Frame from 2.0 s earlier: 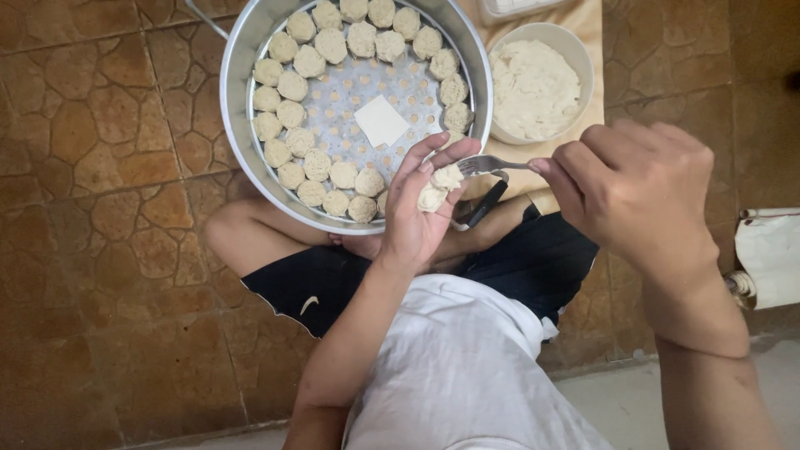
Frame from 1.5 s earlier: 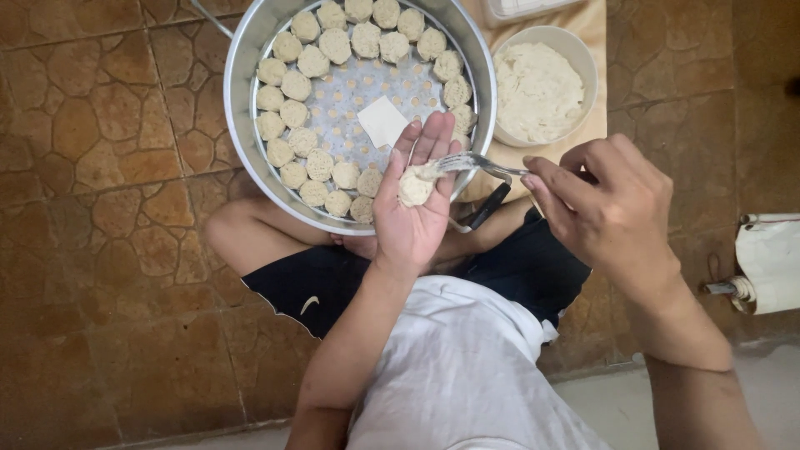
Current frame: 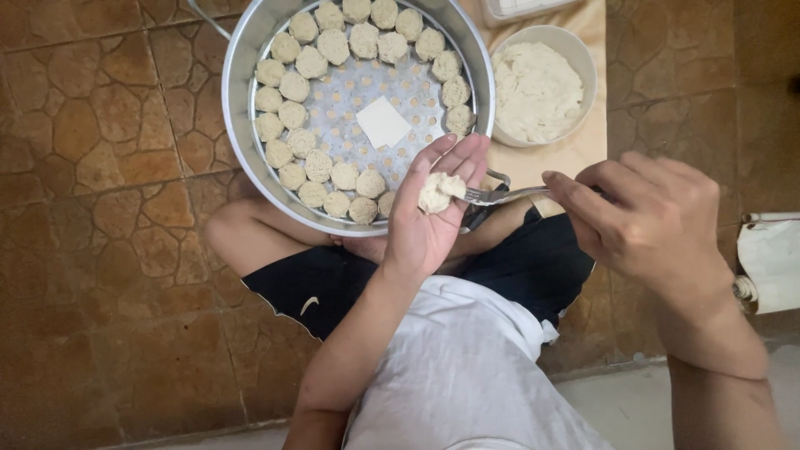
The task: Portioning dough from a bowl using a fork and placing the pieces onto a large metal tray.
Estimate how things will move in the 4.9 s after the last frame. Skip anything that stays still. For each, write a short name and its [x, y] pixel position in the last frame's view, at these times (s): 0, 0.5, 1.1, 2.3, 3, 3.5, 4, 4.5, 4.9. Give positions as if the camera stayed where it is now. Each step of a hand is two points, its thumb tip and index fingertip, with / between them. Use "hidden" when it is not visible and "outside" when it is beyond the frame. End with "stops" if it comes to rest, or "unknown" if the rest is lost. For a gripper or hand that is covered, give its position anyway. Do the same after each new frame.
metal fork: [520, 193] [530, 185] [515, 184] [531, 192] [544, 188] [543, 188] [531, 175] [536, 191] [542, 196]
small dough ball: [436, 193] [443, 194] [438, 195] [442, 189] [448, 187] [454, 196] [458, 187] [453, 196] [450, 192]
left hand: [425, 160]/[455, 141] [432, 168]/[463, 142] [424, 158]/[449, 138] [426, 162]/[477, 147] [410, 157]/[466, 159] [456, 171]/[467, 155] [437, 164]/[479, 148] [450, 167]/[458, 151] [432, 162]/[455, 150]
right hand: [561, 167]/[553, 181] [560, 171]/[552, 178] [553, 185]/[561, 196] [604, 178]/[577, 181] [629, 172]/[589, 183] [593, 173]/[562, 177] [588, 182]/[583, 191] [608, 189]/[584, 195] [622, 185]/[599, 188]

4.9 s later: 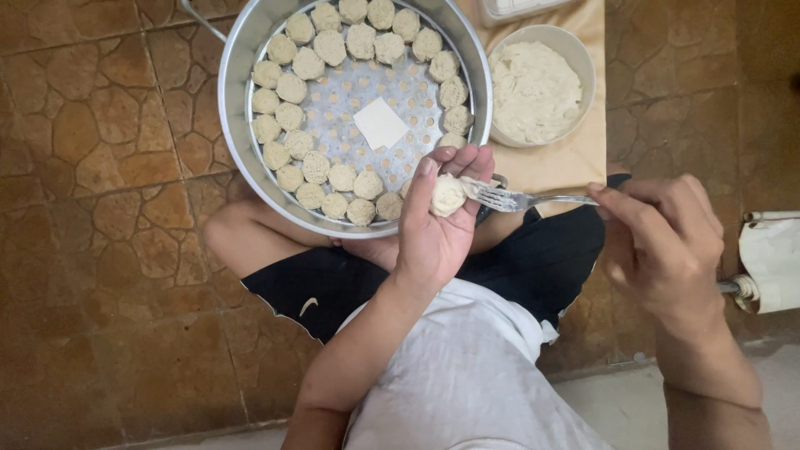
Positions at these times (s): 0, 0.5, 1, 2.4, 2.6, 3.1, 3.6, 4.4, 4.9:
metal fork: [540, 199] [543, 200] [545, 200] [536, 215] [538, 219] [561, 189] [527, 206] [533, 210] [522, 202]
small dough ball: [448, 195] [457, 207] [450, 202] [455, 199] [456, 201] [465, 195] [454, 193] [437, 198] [436, 191]
left hand: [429, 164]/[452, 153] [466, 173]/[478, 150] [437, 160]/[457, 147] [450, 167]/[489, 146] [463, 172]/[475, 147] [435, 166]/[493, 145] [454, 164]/[472, 139] [400, 169]/[463, 154] [423, 162]/[459, 143]
right hand: [621, 188]/[597, 191] [612, 185]/[589, 201] [615, 182]/[590, 194] [618, 209]/[580, 208] [607, 212]/[581, 216] [607, 201]/[598, 200] [587, 225]/[560, 210] [611, 218]/[577, 209] [581, 207]/[566, 202]

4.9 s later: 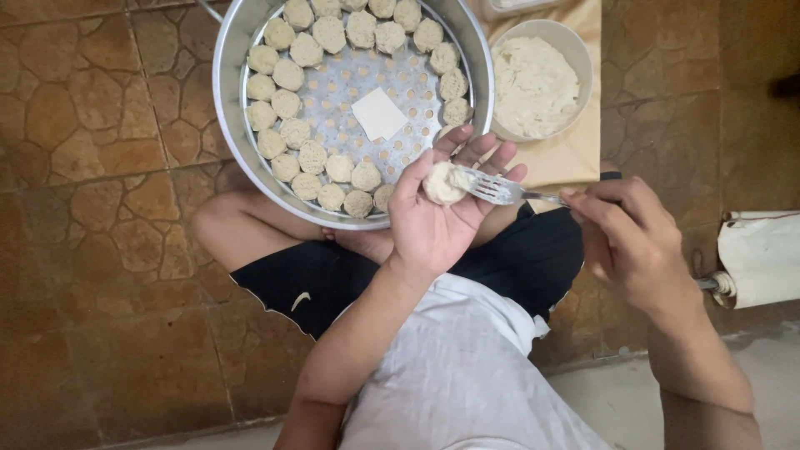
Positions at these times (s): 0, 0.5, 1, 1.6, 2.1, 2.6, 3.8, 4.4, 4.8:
metal fork: [528, 195] [528, 189] [525, 196] [547, 202] [546, 211] [569, 195] [549, 208] [564, 213] [558, 208]
small dough ball: [444, 183] [458, 198] [458, 197] [456, 197] [462, 202] [477, 199] [469, 188] [480, 188] [479, 193]
left hand: [431, 153]/[468, 134] [446, 150]/[483, 139] [465, 161]/[479, 138] [419, 149]/[475, 134] [471, 172]/[479, 142] [481, 167]/[501, 142] [467, 155]/[487, 139] [470, 163]/[511, 141] [481, 162]/[490, 146]
right hand: [586, 201]/[572, 195] [585, 202]/[569, 196] [594, 214]/[561, 197] [637, 209]/[593, 198] [661, 216]/[594, 200] [663, 190]/[610, 189] [640, 203]/[601, 193] [650, 211]/[610, 204] [593, 210]/[592, 199]

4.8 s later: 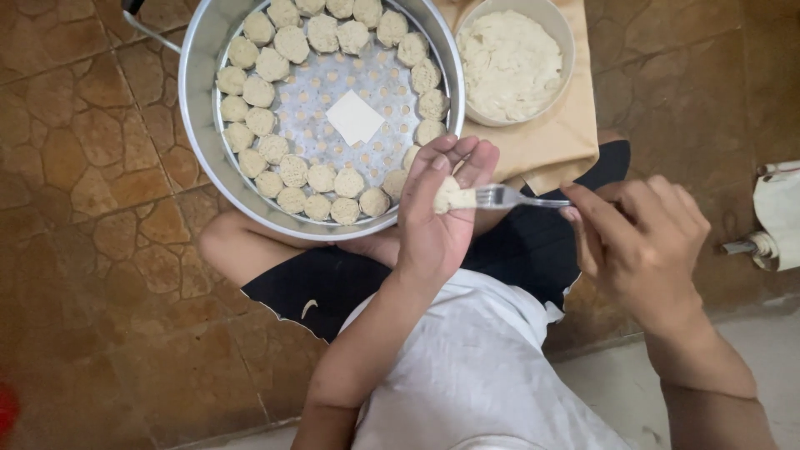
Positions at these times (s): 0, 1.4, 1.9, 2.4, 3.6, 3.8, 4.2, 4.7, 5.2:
metal fork: [531, 201] [584, 142] [576, 113] [581, 105] [583, 106] [583, 108] [586, 110] [595, 115] [616, 107]
small dough ball: [446, 195] [417, 173] [409, 164] [408, 163] [399, 162] [399, 164] [399, 165] [400, 166] [408, 163]
left hand: [444, 163]/[451, 145] [393, 142]/[421, 136] [388, 135]/[414, 122] [386, 134]/[417, 119] [375, 135]/[406, 119] [375, 138]/[405, 121] [374, 142]/[403, 123] [375, 145]/[405, 124] [383, 140]/[414, 124]
right hand: [568, 200]/[567, 188] [614, 154]/[618, 140] [601, 143]/[590, 119] [603, 136]/[593, 112] [594, 121]/[590, 105] [595, 122]/[592, 108] [597, 124]/[594, 108] [608, 131]/[604, 114] [666, 129]/[641, 105]

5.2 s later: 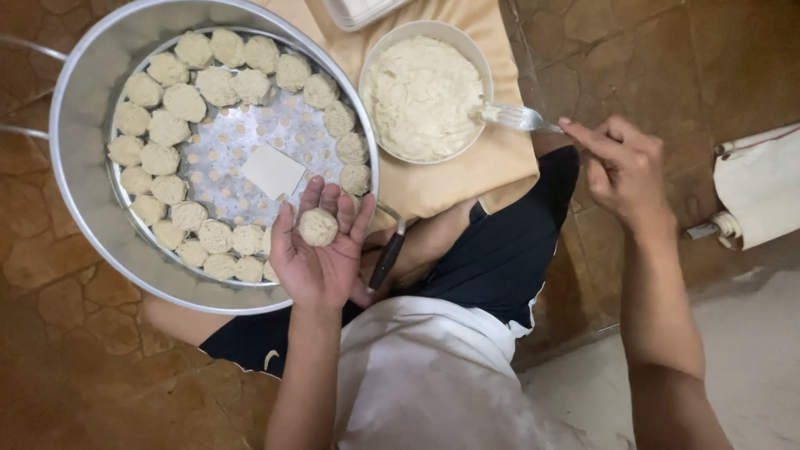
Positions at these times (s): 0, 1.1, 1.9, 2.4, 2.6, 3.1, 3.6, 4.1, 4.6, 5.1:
metal fork: [542, 125] [487, 96] [488, 117] [497, 98] [491, 107] [497, 100] [496, 89] [461, 144] [493, 143] [528, 157]
right hand: [597, 143]/[565, 124] [574, 74]/[564, 90] [574, 108]/[559, 117] [585, 83]/[559, 98] [565, 90]/[551, 99] [592, 101]/[570, 104] [587, 71]/[556, 88] [517, 162]/[495, 149] [570, 146]/[542, 154] [607, 155]/[587, 168]

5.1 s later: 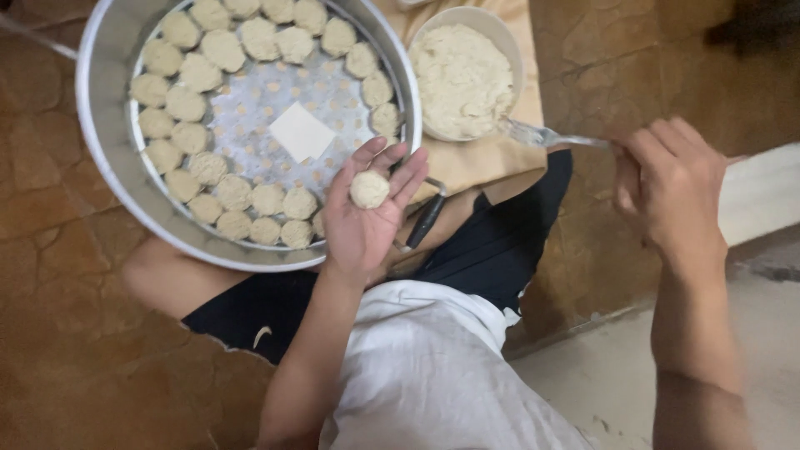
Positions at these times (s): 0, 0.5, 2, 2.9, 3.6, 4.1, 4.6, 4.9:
metal fork: [562, 139] [436, 201] [433, 198] [431, 193] [425, 196] [446, 188] [440, 197] [419, 194]
left hand: [350, 161]/[383, 143] [349, 162]/[370, 144] [350, 168]/[372, 150] [349, 165]/[370, 148] [348, 168]/[373, 152] [335, 165]/[368, 150] [343, 170]/[366, 149] [334, 169]/[373, 154]
right hand: [635, 140]/[617, 150] [483, 190]/[461, 190] [476, 188]/[458, 191] [466, 186]/[453, 185] [459, 193]/[447, 187] [478, 189]/[470, 178] [473, 194]/[459, 187] [451, 197]/[439, 187]

